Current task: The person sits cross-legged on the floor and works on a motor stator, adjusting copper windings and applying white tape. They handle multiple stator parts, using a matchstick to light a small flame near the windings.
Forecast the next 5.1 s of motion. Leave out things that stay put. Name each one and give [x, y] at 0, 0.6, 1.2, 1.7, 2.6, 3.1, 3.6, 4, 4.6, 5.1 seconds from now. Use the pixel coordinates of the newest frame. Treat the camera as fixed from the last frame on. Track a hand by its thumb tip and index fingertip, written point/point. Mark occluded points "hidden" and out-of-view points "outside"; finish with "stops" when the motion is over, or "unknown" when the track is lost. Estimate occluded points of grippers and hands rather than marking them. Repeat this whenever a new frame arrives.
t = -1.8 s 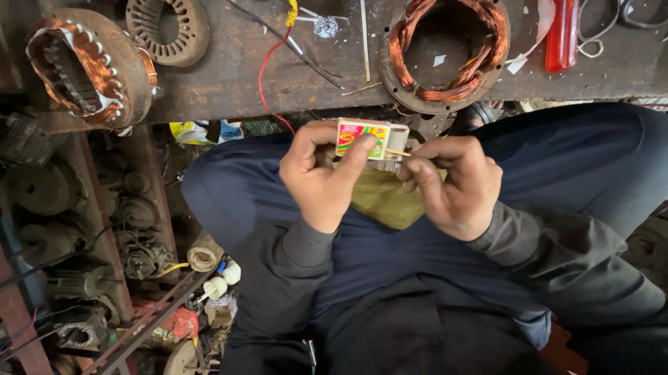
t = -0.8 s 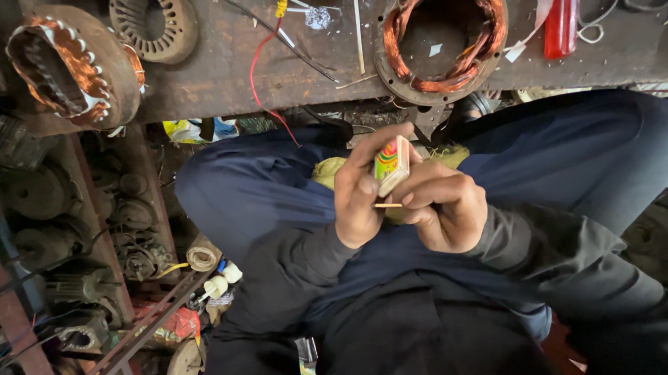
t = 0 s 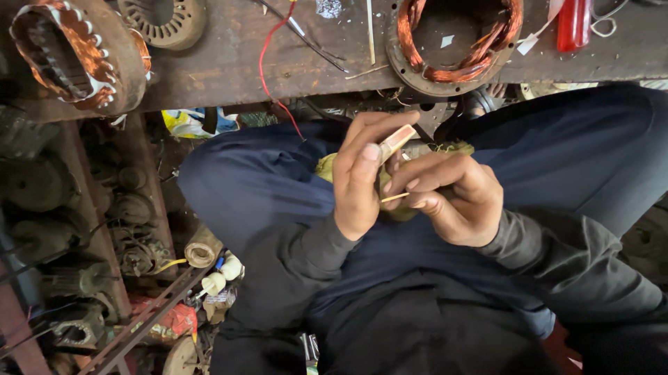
colorful matchbox: [395, 143] [418, 162] [436, 168] [433, 159] [376, 161] [395, 160] [416, 160] [436, 160] [360, 127] [322, 97]
wooden matchstick: [397, 197] [443, 179] [479, 171] hidden hidden hidden hidden hidden [479, 146] [401, 81]
left hand: [373, 148]/[407, 126] [411, 173]/[422, 146] [438, 187]/[435, 151] [435, 182]/[428, 145] [385, 160]/[381, 143] unknown
right hand: [416, 202]/[420, 186] [458, 171]/[485, 167] [510, 183]/[535, 166] [497, 180]/[499, 160] [461, 188]/[480, 169] [484, 160]/[471, 136] [540, 162]/[535, 141] [488, 188]/[504, 178] [483, 146]/[489, 139] [415, 98]/[413, 94]

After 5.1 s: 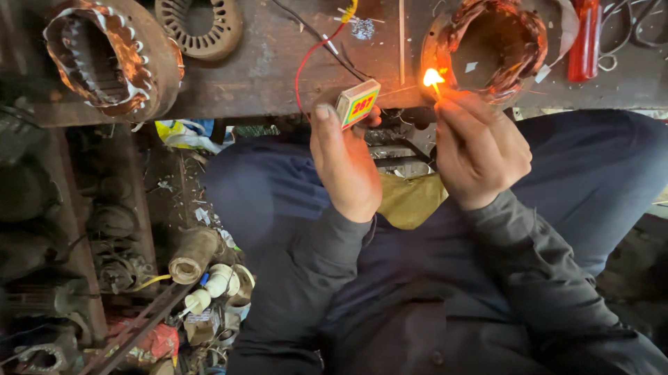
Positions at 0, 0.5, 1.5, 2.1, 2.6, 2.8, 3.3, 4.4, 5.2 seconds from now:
colorful matchbox: [358, 103] [368, 115] [362, 116] [368, 140] [368, 141] [368, 142] [369, 142] [353, 132] [367, 134]
wooden matchstick: [437, 91] [430, 78] [433, 83] [436, 74] [437, 74] [438, 73] [437, 75] [435, 135] [541, 100]
left hand: [320, 113]/[353, 97] [327, 118]/[364, 105] [320, 125]/[357, 100] [371, 122]/[364, 105] [385, 128]/[369, 106] [386, 128]/[370, 106] [390, 129]/[372, 108] [379, 126]/[354, 105] [392, 127]/[368, 106]
right hand: [448, 108]/[451, 104] [433, 96]/[437, 96] [444, 93]/[448, 91] [445, 90]/[449, 83] [442, 87]/[448, 86] [441, 86]/[449, 88] [441, 86]/[448, 93] [443, 142]/[455, 140] [568, 102]/[558, 103]

